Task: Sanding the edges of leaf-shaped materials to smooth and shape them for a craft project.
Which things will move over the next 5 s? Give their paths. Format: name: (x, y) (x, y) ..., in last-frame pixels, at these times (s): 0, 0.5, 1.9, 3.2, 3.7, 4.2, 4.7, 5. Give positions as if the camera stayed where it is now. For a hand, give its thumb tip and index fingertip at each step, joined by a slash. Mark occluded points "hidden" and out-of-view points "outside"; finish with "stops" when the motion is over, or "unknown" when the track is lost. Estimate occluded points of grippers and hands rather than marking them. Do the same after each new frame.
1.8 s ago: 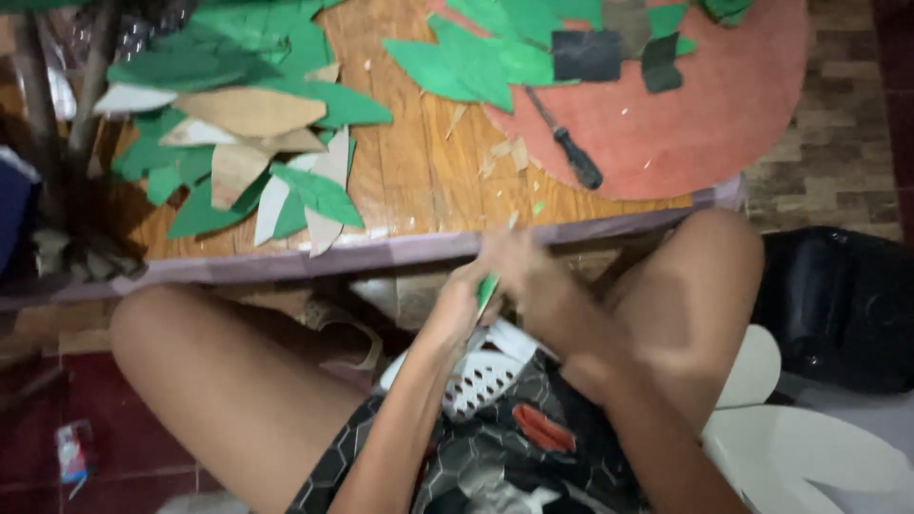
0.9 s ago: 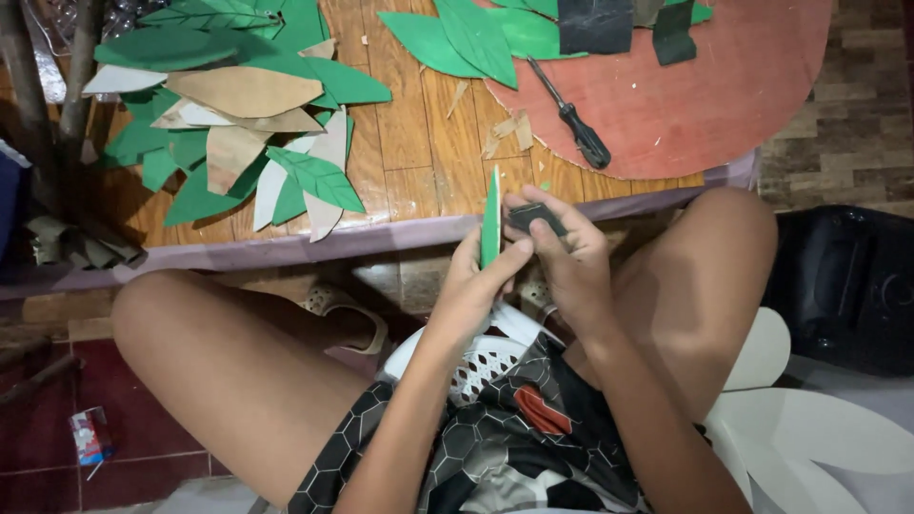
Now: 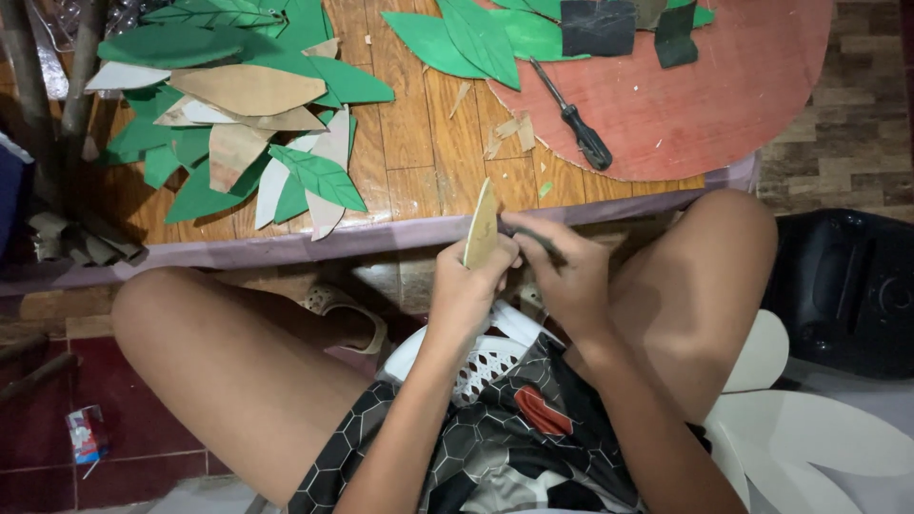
green and tan leaf cutout: (481, 227) (468, 235) (465, 230) (458, 238) (494, 212) (490, 225) (494, 231) (502, 228)
small dark sandpaper piece: (531, 238) (500, 250) (495, 254) (502, 269) (539, 227) (555, 204) (529, 204) (556, 178)
left hand: (520, 247)/(521, 257) (501, 254)/(507, 270) (487, 248)/(494, 268) (484, 258)/(482, 262) (523, 230)/(517, 220) (461, 184)/(516, 223) (460, 191)/(518, 244) (469, 195)/(523, 247)
right hand: (517, 232)/(507, 213) (502, 244)/(489, 228) (499, 245)/(479, 225) (497, 264)/(484, 239) (534, 220)/(517, 200) (520, 189)/(515, 177) (503, 214)/(519, 195) (543, 166)/(552, 173)

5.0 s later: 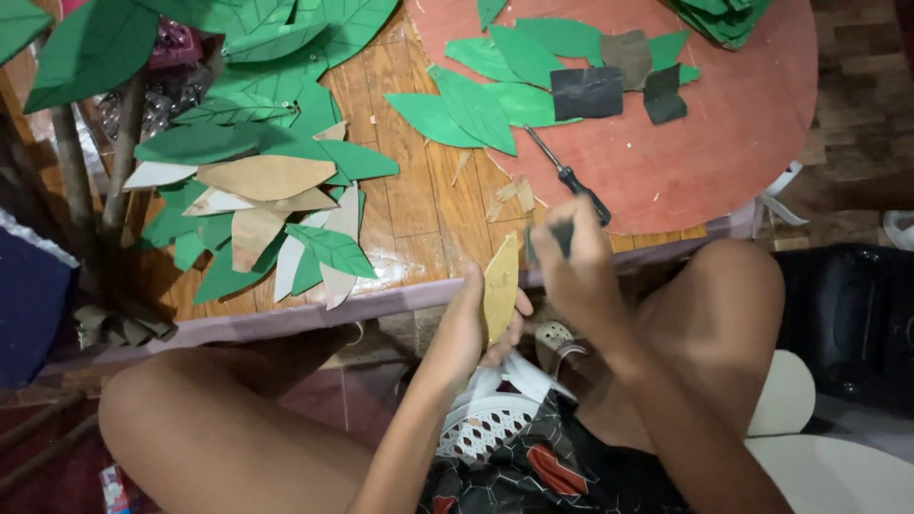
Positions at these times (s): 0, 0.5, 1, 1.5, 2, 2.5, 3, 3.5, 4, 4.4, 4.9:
green and tan leaf cutout: (500, 290) (493, 287) (486, 293) (475, 291) (467, 294) (469, 300) stops
small dark sandpaper piece: (551, 240) (553, 242) (510, 259) (487, 250) (464, 268) stops
left hand: (466, 260)/(523, 307) (455, 256)/(519, 295) (455, 254)/(502, 267) (453, 253)/(488, 266) (443, 260)/(480, 267) (445, 260)/(475, 270) stops
right hand: (537, 229)/(547, 235) (570, 207)/(571, 221) (501, 248)/(504, 237) (488, 263)/(477, 234) (475, 346)/(464, 265) (482, 290)/(468, 274) (483, 282)/(468, 264) (531, 261)/(519, 275) (529, 271)/(517, 279) (523, 293)/(541, 305) (503, 281)/(531, 312)

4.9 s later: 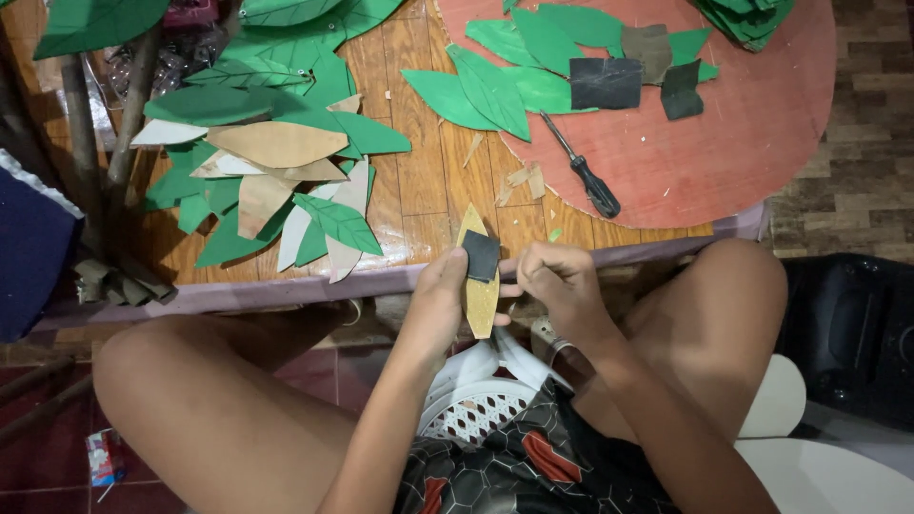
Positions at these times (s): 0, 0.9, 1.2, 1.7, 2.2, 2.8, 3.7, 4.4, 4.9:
green and tan leaf cutout: (480, 284) (457, 240) (450, 268) (452, 268) (451, 269) (443, 251) (447, 253) (455, 228) (472, 250)
small dark sandpaper piece: (480, 256) (449, 272) (438, 258) (455, 240) (450, 259) (435, 303) (451, 253) (435, 272) (475, 222)
left hand: (458, 248)/(490, 252) (427, 242)/(459, 258) (405, 237)/(458, 274) (392, 238)/(462, 245) (380, 236)/(454, 219) (343, 241)/(461, 220) (354, 224)/(466, 211) (358, 213)/(452, 223) (446, 218)/(464, 229)
right hand: (518, 262)/(542, 296) (462, 300)/(442, 274) (456, 288)/(439, 267) (467, 266)/(459, 238) (481, 284)/(449, 252) (460, 337)/(437, 310) (470, 286)/(450, 264) (464, 297)/(445, 282) (487, 237)/(473, 226)

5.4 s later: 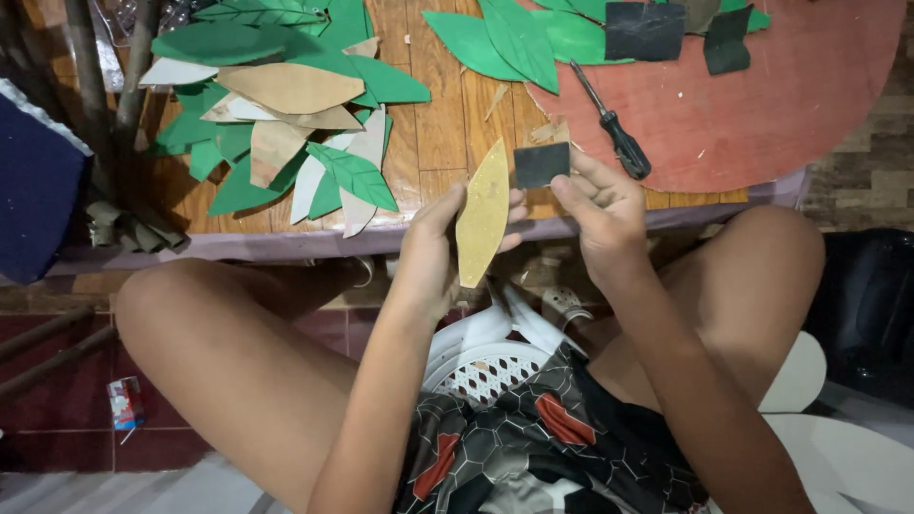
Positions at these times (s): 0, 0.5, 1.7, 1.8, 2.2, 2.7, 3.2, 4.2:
green and tan leaf cutout: (483, 214) (458, 195) (408, 189) (410, 190) (411, 188) (452, 216) (494, 225) (501, 220)
small dark sandpaper piece: (541, 164) hidden (557, 184) (562, 184) (566, 186) (538, 201) (509, 219) (512, 222)
left hand: (457, 181)/(495, 182) (457, 180)/(464, 157) (422, 197)/(397, 155) (422, 205)/(385, 160) (430, 204)/(391, 161) (441, 192)/(454, 188) (490, 206)/(500, 191) (492, 212)/(500, 190)
right hand: (555, 181)/(556, 146) (552, 172)/(538, 172) (559, 193)/(561, 177) (569, 197)/(565, 181) (571, 195)/(568, 179) (552, 194)/(545, 183) (504, 205)/(498, 208) (507, 211)/(527, 223)

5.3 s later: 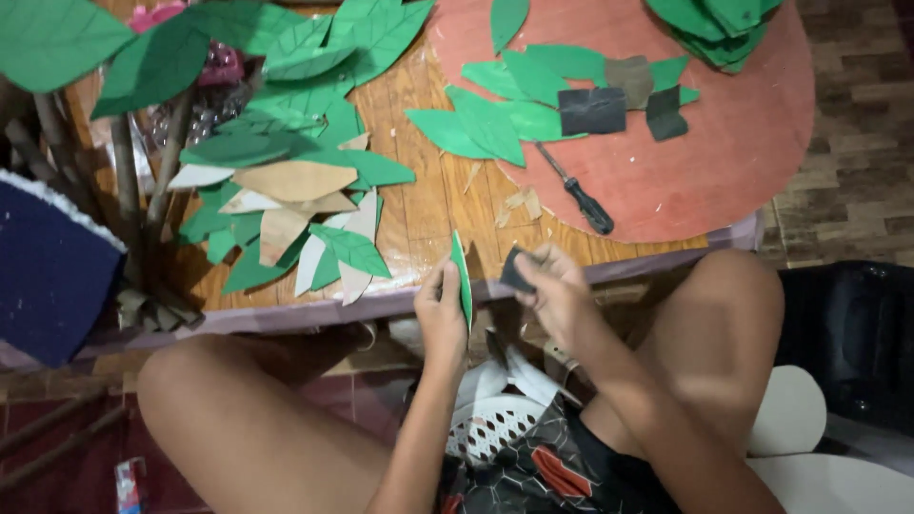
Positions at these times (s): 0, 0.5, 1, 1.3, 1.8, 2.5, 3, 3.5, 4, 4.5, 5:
green and tan leaf cutout: (463, 281) (485, 319) (468, 318) (458, 289) (461, 294) (471, 309) (466, 306) (463, 309) (462, 285) (471, 318) (488, 326)
small dark sandpaper piece: (518, 271) (480, 276) (457, 261) (444, 305) (454, 298) (466, 288) hidden hidden hidden hidden hidden
left hand: (453, 267)/(454, 251) (472, 273)/(484, 290) (469, 275)/(472, 296) (451, 277)/(461, 289) (458, 280)/(466, 293) (462, 280)/(468, 294) (461, 281)/(465, 295) (460, 280)/(460, 294) (468, 280)/(466, 294) (471, 297)/(473, 304) (486, 272)/(496, 295)
right hand: (518, 256)/(529, 262) (500, 272)/(478, 264) (487, 283)/(448, 271) (474, 332)/(439, 338) (474, 323)/(444, 324) (484, 293)/(462, 289) (485, 295)/(446, 295) (484, 292)/(448, 284) (468, 356)/(442, 349) (481, 310)/(466, 293) (506, 271)/(487, 252)

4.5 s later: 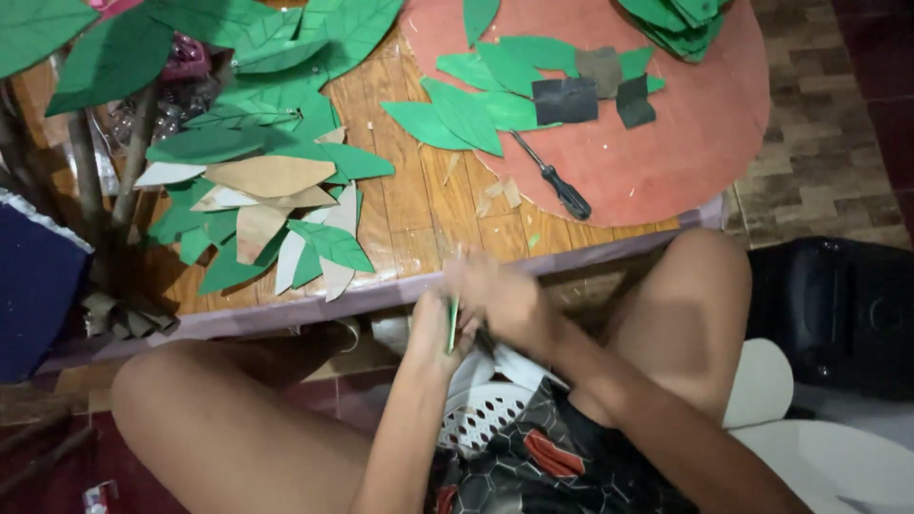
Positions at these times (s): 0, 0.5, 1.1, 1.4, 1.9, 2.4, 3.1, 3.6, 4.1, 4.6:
green and tan leaf cutout: (454, 307) (473, 312) (470, 289) (469, 290) (476, 302) (470, 296) (477, 325) (462, 320) (449, 331) (463, 321)
small dark sandpaper piece: hidden hidden (543, 202) (502, 230) (496, 243) (509, 229) (472, 261) hidden hidden hidden
left hand: (454, 286)/(456, 293) (471, 258)/(480, 281) (450, 247)/(476, 253) (446, 253)/(496, 250) (475, 265)/(488, 275) (462, 261)/(473, 266) (464, 269)/(479, 277) (460, 262)/(473, 252) (448, 267)/(449, 260) (464, 258)/(464, 259)
right hand: (466, 296)/(451, 278) (490, 259)/(471, 240) (557, 209)/(532, 193) (516, 228)/(490, 224) (511, 234)/(481, 234) (521, 225)/(497, 220) (490, 248)/(455, 245) (499, 262)/(453, 252) (487, 299)/(439, 294) (489, 253)/(456, 241)

